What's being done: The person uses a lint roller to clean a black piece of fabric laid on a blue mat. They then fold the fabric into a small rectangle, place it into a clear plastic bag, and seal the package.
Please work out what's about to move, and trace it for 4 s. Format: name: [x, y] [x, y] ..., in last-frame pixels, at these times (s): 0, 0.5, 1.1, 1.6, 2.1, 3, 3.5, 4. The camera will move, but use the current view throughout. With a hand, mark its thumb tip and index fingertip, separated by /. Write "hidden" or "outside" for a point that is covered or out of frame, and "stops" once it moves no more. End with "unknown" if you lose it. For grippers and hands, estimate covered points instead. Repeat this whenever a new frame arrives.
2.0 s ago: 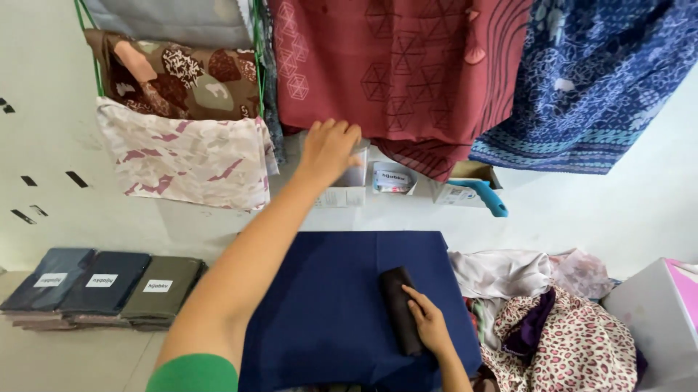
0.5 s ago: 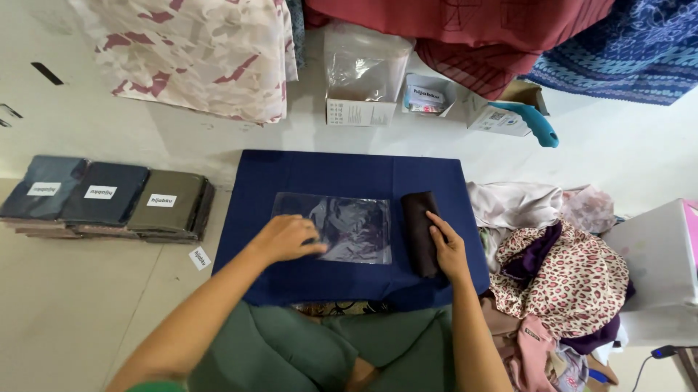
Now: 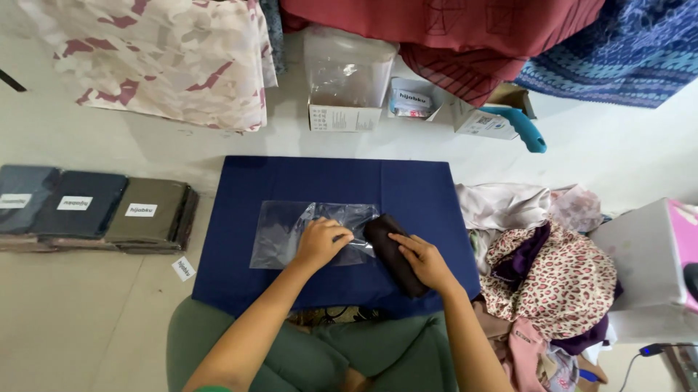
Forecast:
folded black fabric: [393, 254] [392, 263] [375, 259] [356, 256] [350, 244] [353, 251] [352, 250] [329, 237]
clear plastic bag: [314, 234] [318, 228] [300, 222] [306, 206] [308, 217] [304, 221] [306, 215] [298, 207]
left hand: [351, 239]/[350, 237] [353, 233]/[352, 231] [361, 234]/[365, 228] [313, 228]/[286, 233] [311, 236]/[284, 242] [310, 254]/[277, 242] [349, 251]/[354, 223] [338, 251]/[345, 222]
right hand: [401, 248]/[390, 237] [387, 254]/[371, 242] [368, 245]/[359, 211] [360, 243]/[352, 223] [352, 253]/[340, 223] [353, 295]/[347, 263] [357, 291]/[346, 259] [330, 276]/[329, 251]

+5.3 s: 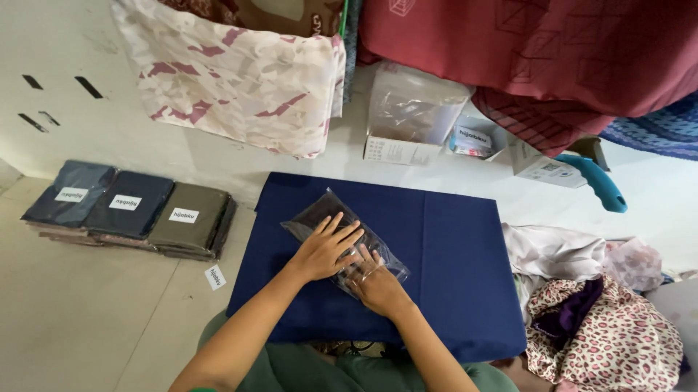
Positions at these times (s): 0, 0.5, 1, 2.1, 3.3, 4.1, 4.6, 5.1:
folded black fabric: [333, 232] [360, 267] [358, 260] [349, 264] [372, 277] stops
clear plastic bag: [345, 245] [368, 267] [371, 265] [369, 258] [387, 280] stops
white hijabku label card: [474, 137] [474, 137] [474, 137] [474, 137] [467, 134] [493, 220] [416, 278] [417, 269]
left hand: [359, 258]/[364, 231] [370, 254]/[366, 229] [353, 252]/[351, 224] [384, 226]/[382, 220] [369, 269]/[361, 244] stops
right hand: [350, 283]/[346, 270] [416, 272]/[414, 275] [352, 261]/[381, 237] [406, 283]/[436, 261] [472, 162]/[470, 144] [487, 221]/[493, 215] [429, 286]/[425, 273] [430, 271]/[428, 263]

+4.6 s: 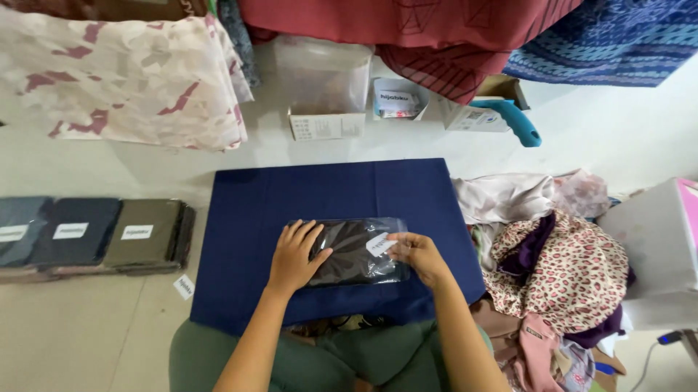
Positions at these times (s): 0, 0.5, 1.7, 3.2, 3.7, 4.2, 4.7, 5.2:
folded black fabric: [339, 253] [337, 253] [323, 252] [323, 251] [330, 253] [343, 214] [350, 235] [348, 237]
clear plastic bag: [351, 253] [350, 253] [338, 252] [337, 251] [346, 250] [361, 206] [352, 253] [348, 239]
white hijabku label card: [381, 244] [381, 235] [362, 243] [336, 255] [339, 256] [354, 215] hidden hidden
left hand: [332, 249]/[322, 226] [331, 247]/[322, 223] [363, 260]/[358, 230] [343, 255]/[336, 228] [354, 228]/[349, 215] [371, 182]/[370, 175] [324, 287]/[328, 281] [323, 275]/[321, 276]
right hand: [394, 249]/[389, 237] [394, 234]/[392, 227] [375, 239]/[376, 231] [385, 242]/[385, 226] [404, 254]/[412, 236] [393, 224]/[409, 196] [387, 279]/[378, 274] [387, 266]/[384, 268]

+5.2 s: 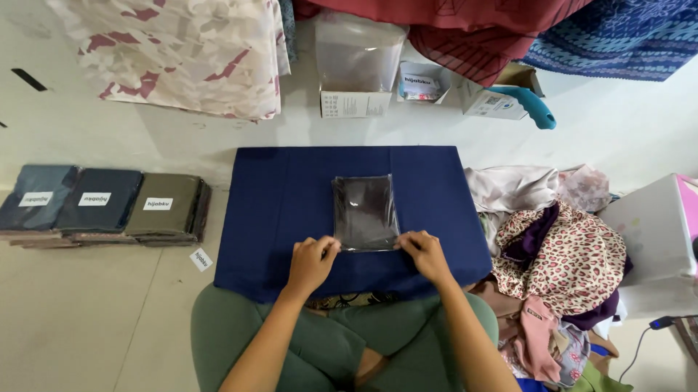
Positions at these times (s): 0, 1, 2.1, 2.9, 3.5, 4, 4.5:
clear plastic bag: [364, 215] [361, 215] [356, 210] [356, 211] [359, 211] [365, 200] [359, 221]
left hand: [340, 246]/[337, 248] [337, 241]/[333, 245] [363, 205]/[357, 181] [364, 205]/[356, 183] [360, 249]/[356, 238] [348, 195]/[349, 189] [340, 199]/[326, 183]
right hand: [400, 241]/[396, 243] [398, 227]/[399, 235] [364, 199]/[366, 180] [363, 201]/[365, 182] [365, 204]/[368, 180] [382, 205]/[384, 195] [376, 191]/[392, 183]

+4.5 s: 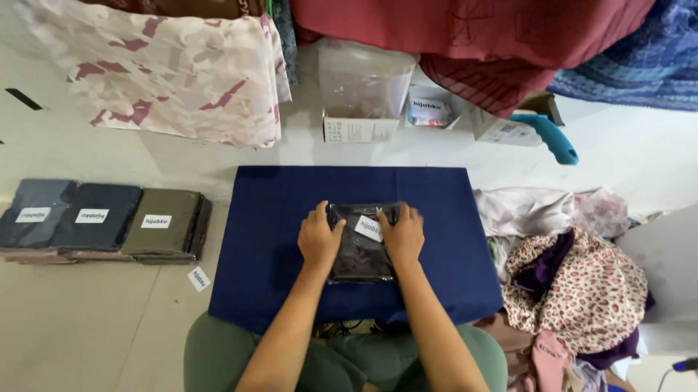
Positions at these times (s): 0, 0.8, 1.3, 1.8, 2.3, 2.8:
folded black fabric: [362, 244] [362, 240] [354, 246] [228, 209] [164, 221] [166, 216]
clear plastic bag: [362, 244] [362, 240] [354, 246] [228, 209] [164, 221] [166, 216]
white hijabku label card: [369, 228] [363, 221] [361, 230] [205, 202] [152, 224] [154, 218]
left hand: [343, 220]/[328, 203] [362, 227]/[358, 205] [357, 224]/[355, 204] [187, 211]/[181, 199] [152, 229]/[149, 239] [153, 230]/[146, 240]
right hand: [380, 213]/[397, 205] [364, 227]/[370, 207] [394, 217]/[399, 200] [417, 218]/[418, 208] [432, 229]/[430, 215] [418, 226]/[416, 212]

